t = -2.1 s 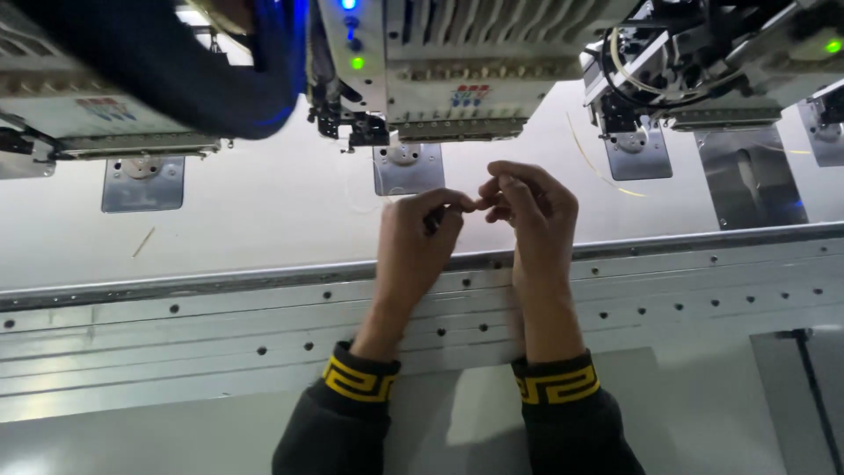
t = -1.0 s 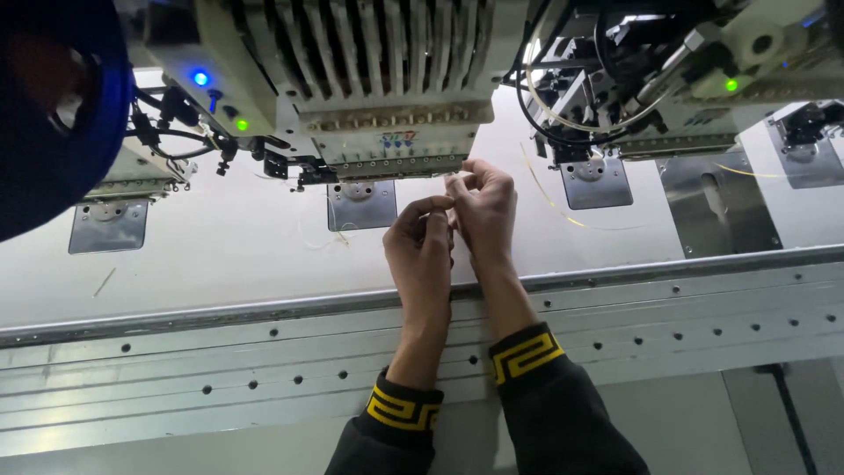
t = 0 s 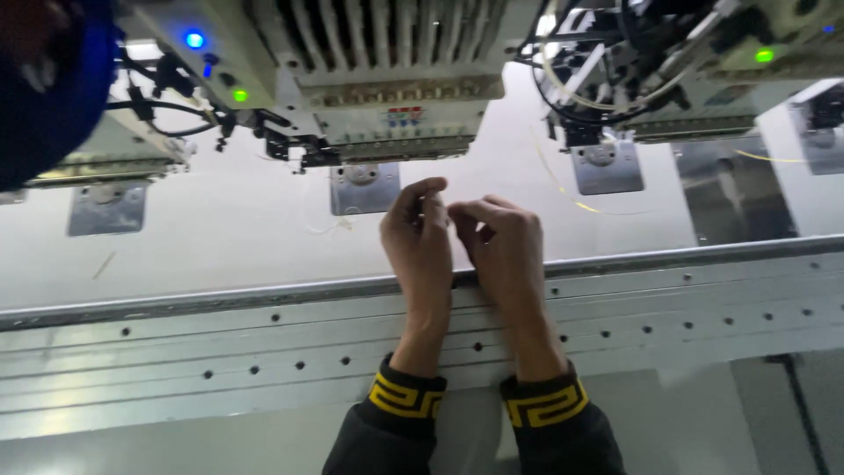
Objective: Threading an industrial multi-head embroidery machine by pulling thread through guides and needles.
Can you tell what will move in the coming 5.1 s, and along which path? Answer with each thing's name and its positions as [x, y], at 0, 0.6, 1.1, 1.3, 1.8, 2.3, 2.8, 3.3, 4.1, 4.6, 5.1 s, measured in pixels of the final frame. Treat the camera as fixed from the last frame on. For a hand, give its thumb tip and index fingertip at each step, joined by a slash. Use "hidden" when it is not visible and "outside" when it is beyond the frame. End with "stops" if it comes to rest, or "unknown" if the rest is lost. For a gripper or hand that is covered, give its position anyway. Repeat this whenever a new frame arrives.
thin embroidery thread: [447, 201] [456, 218] [471, 216] [465, 215] [451, 217] [450, 190] [448, 194] [453, 197] [460, 187] [453, 187] [451, 202]
left hand: [430, 199]/[443, 183] [440, 211]/[455, 200] [478, 241]/[485, 247] [455, 225]/[469, 229] [437, 209]/[450, 205] [434, 216]/[450, 203] [431, 209]/[445, 198] [430, 216]/[448, 206] stops
right hand: [454, 216]/[446, 208] [452, 250]/[451, 252] [471, 203]/[461, 199] [471, 209]/[458, 197] [453, 248]/[448, 254] [457, 168]/[458, 142] [454, 178]/[449, 180] [476, 182]/[465, 188] [478, 165]/[471, 168] [469, 156]/[458, 161] [465, 192]/[454, 199]

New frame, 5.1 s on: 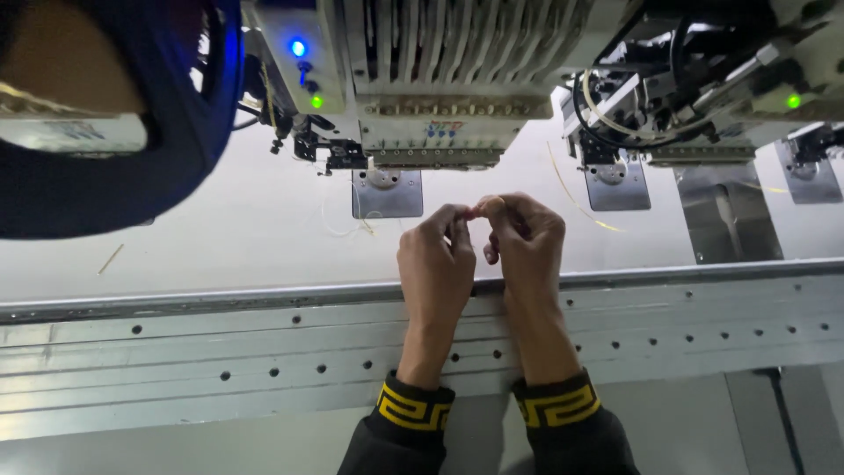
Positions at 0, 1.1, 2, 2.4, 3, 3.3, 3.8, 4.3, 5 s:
thin embroidery thread: [475, 208] [471, 206] [482, 196] [477, 195] [467, 204] [478, 205] [465, 192] [462, 184] [467, 170]
left hand: [456, 219]/[475, 214] [454, 219]/[469, 209] [456, 216]/[475, 208] [454, 216]/[471, 206] [453, 216]/[467, 211] [473, 230]/[486, 222] [454, 171]/[462, 182] [457, 164]/[460, 185] [460, 171]/[460, 194]
right hand: [488, 199]/[477, 206] [487, 182]/[475, 201] [498, 176]/[487, 179] [493, 167]/[484, 170] [483, 192]/[473, 199] [479, 176]/[478, 186] [473, 196]/[470, 193] [469, 189]/[464, 185] [476, 169]/[464, 167]

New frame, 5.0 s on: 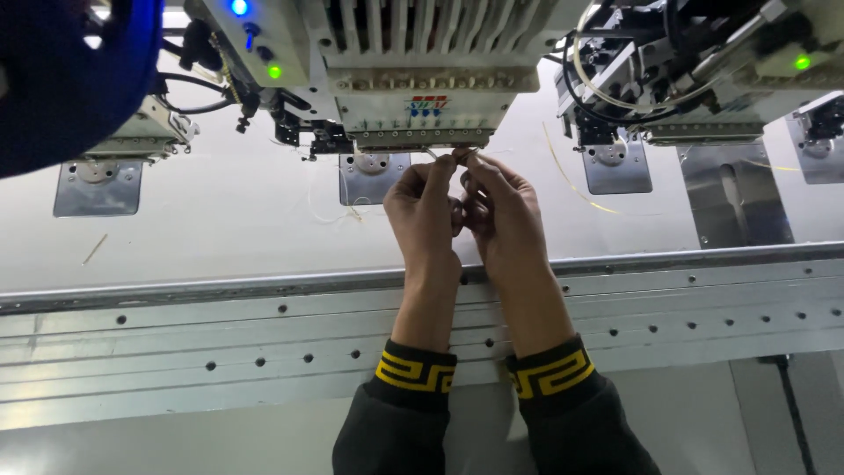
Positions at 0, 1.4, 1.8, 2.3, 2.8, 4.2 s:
right hand: [469, 156]/[457, 154] [471, 165]/[463, 165] [479, 165]/[471, 167] [480, 163]/[472, 165] [481, 159]/[475, 164] [491, 163]/[485, 171]

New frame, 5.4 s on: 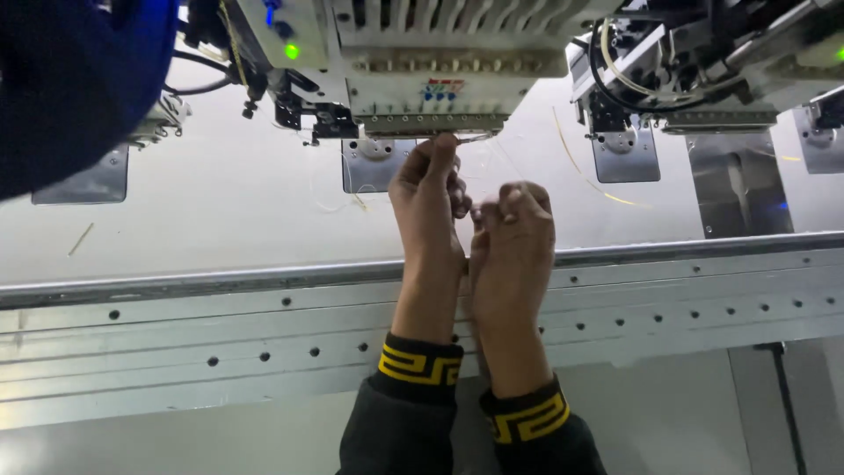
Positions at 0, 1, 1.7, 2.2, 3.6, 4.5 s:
thin embroidery thread: [464, 178] [492, 147] [480, 168] [472, 188] [485, 192] [481, 175]
left hand: [448, 138]/[455, 158] [487, 177]/[509, 180] [485, 201]/[490, 222] [463, 211]/[462, 234] [467, 203]/[465, 223] [464, 202]/[466, 222]
right hand: [512, 198]/[517, 207] [500, 141]/[493, 139] [490, 150]/[479, 150] [481, 163]/[468, 166] [518, 141]/[516, 144] [489, 141]/[485, 143]

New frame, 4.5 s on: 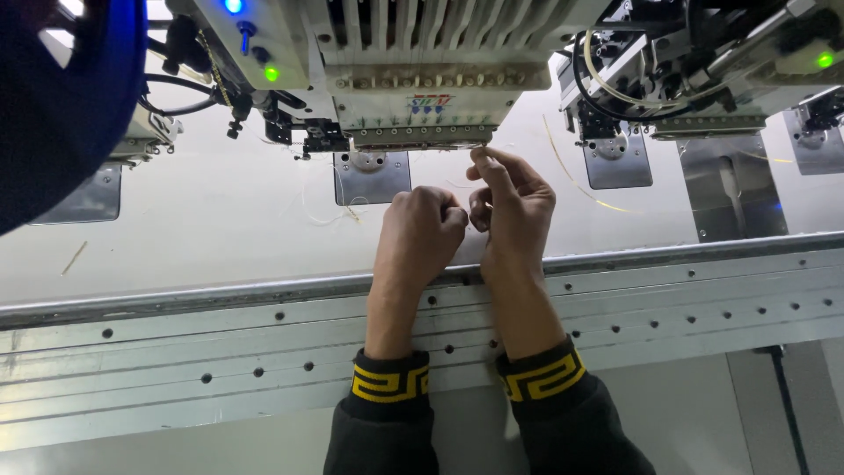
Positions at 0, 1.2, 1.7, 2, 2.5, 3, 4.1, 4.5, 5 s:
thin embroidery thread: [472, 185] [470, 187] [472, 186] [471, 185] [457, 168] [453, 160] [448, 167] [451, 165] [451, 161]
left hand: [455, 212]/[459, 232] [455, 216]/[460, 232] [457, 214]/[463, 230] [457, 214]/[464, 230] [437, 187]/[455, 191] [447, 157]/[452, 161] [442, 177]/[445, 185] [442, 170]/[449, 171] [443, 172]/[448, 168]
right hand: [478, 152]/[475, 153] [476, 159]/[475, 158] [483, 158]/[477, 153] [482, 162]/[474, 156] [470, 162]/[461, 161] [465, 158]/[456, 162] [457, 157]/[452, 162] [462, 154]/[454, 161] [463, 157]/[459, 164]

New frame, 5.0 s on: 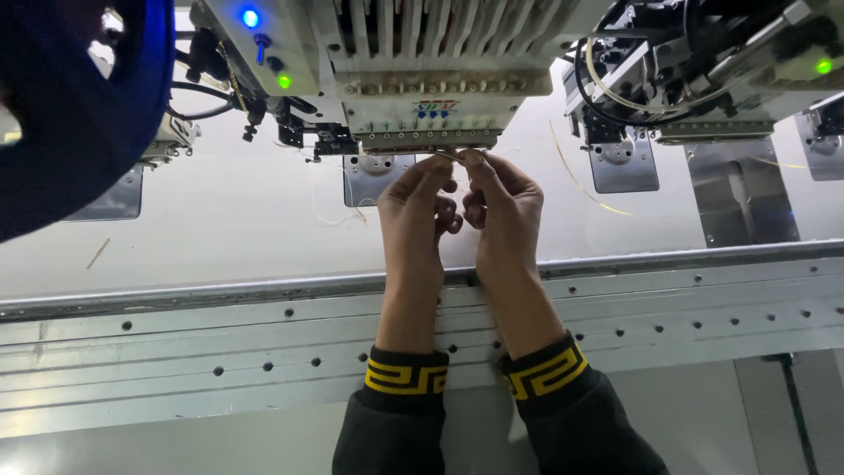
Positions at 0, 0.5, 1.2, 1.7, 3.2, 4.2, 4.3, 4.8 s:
thin embroidery thread: [456, 158] [458, 163] [460, 164] [459, 171] [477, 176] [454, 164] [452, 164] [436, 169]
left hand: [448, 169]/[453, 165] [451, 159]/[456, 163] [446, 180]/[455, 186] [449, 184]/[460, 190] [465, 193]/[456, 193] [392, 157]/[400, 167] [387, 150]/[402, 165] [414, 166]/[428, 183]
right hand: [467, 155]/[464, 161] [465, 156]/[462, 162] [468, 151]/[465, 162] [467, 154]/[464, 165] [488, 167]/[486, 159] [470, 175]/[453, 169] [470, 176]/[452, 166] [458, 173]/[445, 166]

